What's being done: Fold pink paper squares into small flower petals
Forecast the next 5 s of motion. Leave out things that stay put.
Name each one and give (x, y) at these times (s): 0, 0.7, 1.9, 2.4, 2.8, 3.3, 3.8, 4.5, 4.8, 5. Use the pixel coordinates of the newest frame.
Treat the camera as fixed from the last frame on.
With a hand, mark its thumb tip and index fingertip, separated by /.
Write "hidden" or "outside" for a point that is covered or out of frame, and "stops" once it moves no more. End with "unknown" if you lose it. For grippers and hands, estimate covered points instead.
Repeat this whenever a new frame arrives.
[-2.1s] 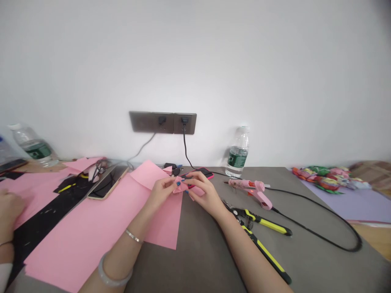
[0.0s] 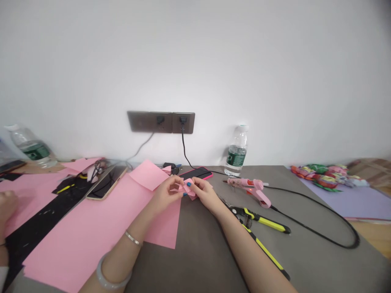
small folded pink paper: (187, 188) (188, 189) (182, 186) (183, 180) (181, 183) stops
left hand: (186, 191)/(185, 187) (186, 191)/(185, 193) (185, 185)/(185, 182) (177, 176)/(181, 181) (183, 184)/(183, 181) (185, 186)/(185, 180) (185, 184)/(185, 180) (184, 181)/(176, 183) (185, 186)/(184, 185) (181, 181)/(180, 181)
right hand: (187, 182)/(193, 190) (186, 184)/(192, 192) (185, 185)/(187, 191) (190, 182)/(188, 186) (192, 183)/(185, 186) (188, 181)/(185, 179) (188, 183)/(184, 185) (187, 180)/(188, 185) (189, 180)/(190, 186) (187, 181)/(190, 187)

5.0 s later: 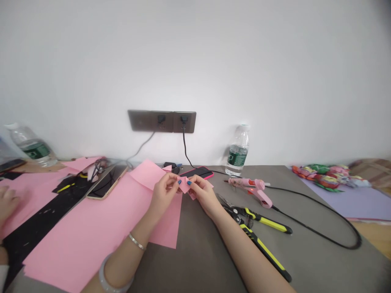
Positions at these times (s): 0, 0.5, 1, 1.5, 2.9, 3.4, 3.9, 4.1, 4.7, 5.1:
left hand: (182, 181)/(180, 181) (185, 188)/(186, 191) (182, 180)/(180, 181) (182, 181)/(181, 178) (184, 185)/(184, 180) (178, 185)/(182, 181) (178, 184)/(180, 188) (180, 184)/(182, 186) (183, 183)/(182, 175) (186, 187)/(186, 175)
right hand: (187, 180)/(191, 187) (188, 180)/(190, 185) (186, 183)/(186, 180) (190, 179)/(189, 184) (187, 182)/(189, 184) (188, 185)/(189, 186) (190, 182)/(189, 174) stops

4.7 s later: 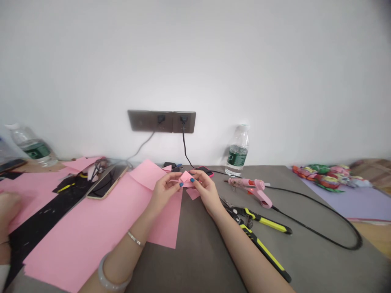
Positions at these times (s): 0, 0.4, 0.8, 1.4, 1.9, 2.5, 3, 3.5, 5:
small folded pink paper: (186, 179) (188, 180) (186, 182) (185, 181) (187, 183) (185, 186) (183, 186) (184, 184) (185, 188)
left hand: (183, 183)/(182, 175) (186, 187)/(186, 176) (183, 183)/(182, 180) (183, 183)/(178, 181) (186, 190)/(184, 184) (182, 187)/(183, 183) (182, 186)/(181, 180) (177, 181)/(182, 173) (185, 183)/(184, 184)
right hand: (191, 179)/(190, 173) (192, 180)/(189, 175) (190, 182)/(187, 177) (190, 180)/(190, 179) (190, 181)/(189, 179) (185, 186)/(186, 185) (185, 186)/(183, 184) (185, 184)/(187, 185) (187, 184)/(188, 186)

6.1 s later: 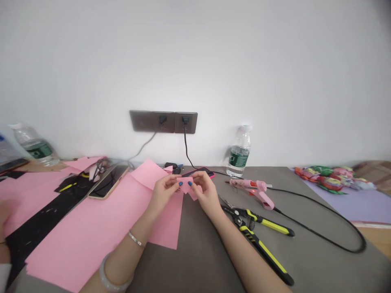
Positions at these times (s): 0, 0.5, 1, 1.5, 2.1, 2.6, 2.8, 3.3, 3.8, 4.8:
left hand: (183, 182)/(182, 177) (185, 184)/(186, 186) (185, 184)/(182, 184) (183, 184)/(184, 184) (181, 185)/(184, 188) (180, 184)/(182, 187) (178, 182)/(182, 181) (182, 178)/(180, 179) (184, 181)/(183, 181) (188, 186)/(188, 186)
right hand: (189, 181)/(191, 178) (191, 178)/(196, 182) (190, 181)/(192, 181) (187, 184)/(187, 180) (192, 185)/(189, 188) (190, 180)/(192, 178) (190, 180)/(193, 178) (187, 182)/(188, 181) (184, 185)/(186, 186) (189, 180)/(192, 186)

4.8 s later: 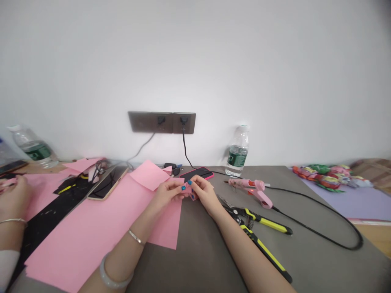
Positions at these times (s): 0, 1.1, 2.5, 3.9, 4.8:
left hand: (187, 186)/(187, 186) (186, 186)/(184, 189) (183, 181)/(178, 190) (186, 188)/(186, 181) (184, 185)/(181, 184)
right hand: (188, 180)/(192, 187) (184, 184)/(187, 188) (186, 182)/(185, 184) (187, 182)/(184, 178) (186, 182)/(185, 183)

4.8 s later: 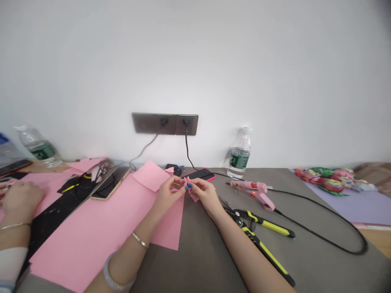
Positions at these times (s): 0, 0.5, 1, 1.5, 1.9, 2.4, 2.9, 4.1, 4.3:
left hand: (187, 186)/(183, 185) (185, 186)/(184, 184) (183, 189)/(185, 183) (182, 185)/(184, 185) (181, 186)/(185, 187) (180, 188)/(182, 187) (180, 186)/(181, 188) (182, 185)/(189, 180) (182, 184)/(186, 175)
right hand: (188, 183)/(187, 184) (187, 186)/(186, 183) (188, 188)/(184, 186) (189, 185)/(189, 186) (189, 188)/(185, 182) (190, 188)/(188, 180) (192, 186)/(189, 178) (193, 185)/(187, 179) (192, 185)/(190, 177)

